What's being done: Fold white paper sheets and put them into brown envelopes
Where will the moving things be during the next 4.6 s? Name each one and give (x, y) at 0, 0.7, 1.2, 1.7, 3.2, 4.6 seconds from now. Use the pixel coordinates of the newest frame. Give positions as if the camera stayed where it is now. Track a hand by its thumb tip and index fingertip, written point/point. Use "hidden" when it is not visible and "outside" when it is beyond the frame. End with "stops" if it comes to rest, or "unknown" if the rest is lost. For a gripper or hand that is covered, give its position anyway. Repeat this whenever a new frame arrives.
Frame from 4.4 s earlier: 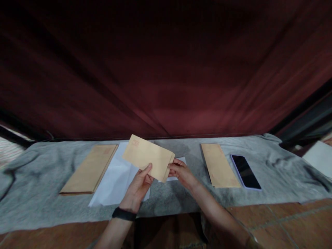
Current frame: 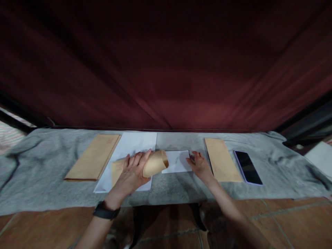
brown envelope: (140, 168) (140, 169) (139, 168) (138, 168) (139, 165) (151, 167)
folded white paper: (176, 161) (175, 162) (172, 164) (182, 154) (181, 159) (176, 162)
left hand: (146, 174)/(150, 152) (146, 176)/(152, 153) (146, 175)/(151, 152) (146, 175)/(149, 151) (149, 170)/(152, 150) (158, 176)/(162, 154)
right hand: (188, 159)/(190, 155) (186, 163)/(188, 159) (183, 165)/(186, 161) (192, 156)/(192, 155) (192, 161)/(193, 166) (174, 163)/(174, 167)

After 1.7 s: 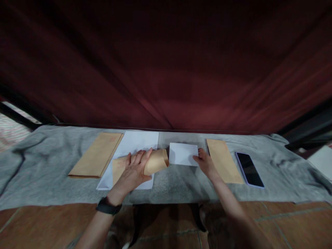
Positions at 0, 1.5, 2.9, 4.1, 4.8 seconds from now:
brown envelope: (140, 167) (141, 163) (153, 166) (170, 143) (172, 150)
folded white paper: (184, 154) (183, 159) (178, 162) hidden hidden
left hand: (148, 173)/(151, 150) (151, 169)/(154, 149) (159, 175)/(164, 153) (165, 164)/(157, 146) (181, 170)/(176, 164)
right hand: (193, 156)/(194, 155) (194, 161)/(195, 166) (176, 163)/(175, 166) (185, 159)/(186, 156) (184, 165)/(185, 162)

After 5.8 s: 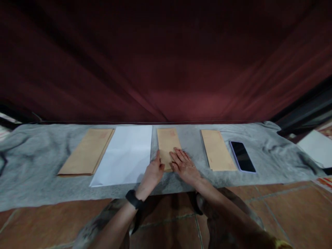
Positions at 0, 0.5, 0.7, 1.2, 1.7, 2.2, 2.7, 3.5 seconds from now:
left hand: (163, 166)/(161, 153) (178, 176)/(175, 162) (182, 183)/(178, 165) (182, 185)/(179, 166) (163, 174)/(170, 168) (164, 169)/(169, 168) (169, 178)/(173, 167) (167, 180)/(166, 168)
right hand: (173, 164)/(170, 154) (178, 161)/(171, 154) (174, 157)/(169, 150) (169, 149)/(167, 141) (178, 159)/(173, 155) (182, 162)/(180, 163) (170, 177)/(166, 163) (183, 177)/(183, 161)

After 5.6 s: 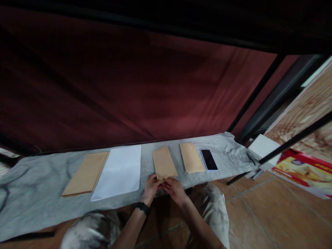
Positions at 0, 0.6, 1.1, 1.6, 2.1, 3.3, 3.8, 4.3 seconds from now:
brown envelope: (165, 163) (161, 163) (161, 163) (163, 163) (168, 159) (196, 152) (194, 154) (190, 156)
left hand: (163, 179)/(160, 176) (157, 177)/(157, 171) (156, 163)/(153, 157) (157, 181)/(157, 177) (165, 174)/(161, 173) (193, 167)/(191, 165) (176, 173)/(174, 165) (134, 193)/(132, 185)
right hand: (168, 177)/(163, 183) (163, 184)/(161, 175) (162, 185)/(161, 175) (162, 185)/(162, 174) (173, 175)/(173, 167) (199, 169)/(199, 162) (201, 171)/(201, 163) (173, 181)/(168, 176)

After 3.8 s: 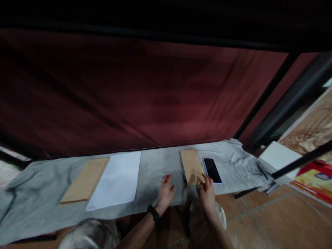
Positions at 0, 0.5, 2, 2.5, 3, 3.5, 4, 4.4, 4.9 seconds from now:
white paper sheet: (118, 179) (118, 180) (157, 189) (163, 184) (159, 149) (160, 183) (158, 175) (160, 149) (160, 183)
left hand: (173, 185)/(173, 175) (129, 204)/(128, 195) (150, 196)/(150, 188) (148, 163)/(148, 164) (137, 149)/(138, 147) (135, 193)/(145, 193) (141, 151)/(140, 152) (136, 150)/(135, 150) (136, 197)/(145, 198)
right hand: (202, 184)/(201, 174) (170, 194)/(165, 187) (172, 190)/(172, 190) unknown

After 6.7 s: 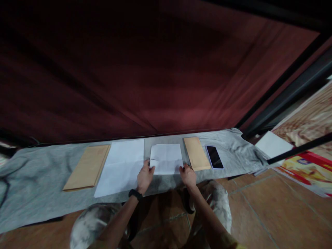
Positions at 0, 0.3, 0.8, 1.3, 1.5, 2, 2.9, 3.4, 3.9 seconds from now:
left hand: (153, 167)/(150, 162) (157, 170)/(160, 162) (168, 173)/(167, 164) (166, 169)/(166, 161) (167, 168)/(166, 160) (167, 163)/(166, 154) (167, 167)/(164, 157) (163, 168)/(164, 158) (168, 153)/(166, 145)
right hand: (181, 168)/(182, 168) (181, 166)/(182, 166) (181, 162)/(183, 161) (172, 172)/(171, 164) (172, 171)/(171, 163) (172, 166)/(171, 159) (171, 161)/(171, 154) (166, 160)/(166, 153) (170, 159)/(169, 152)

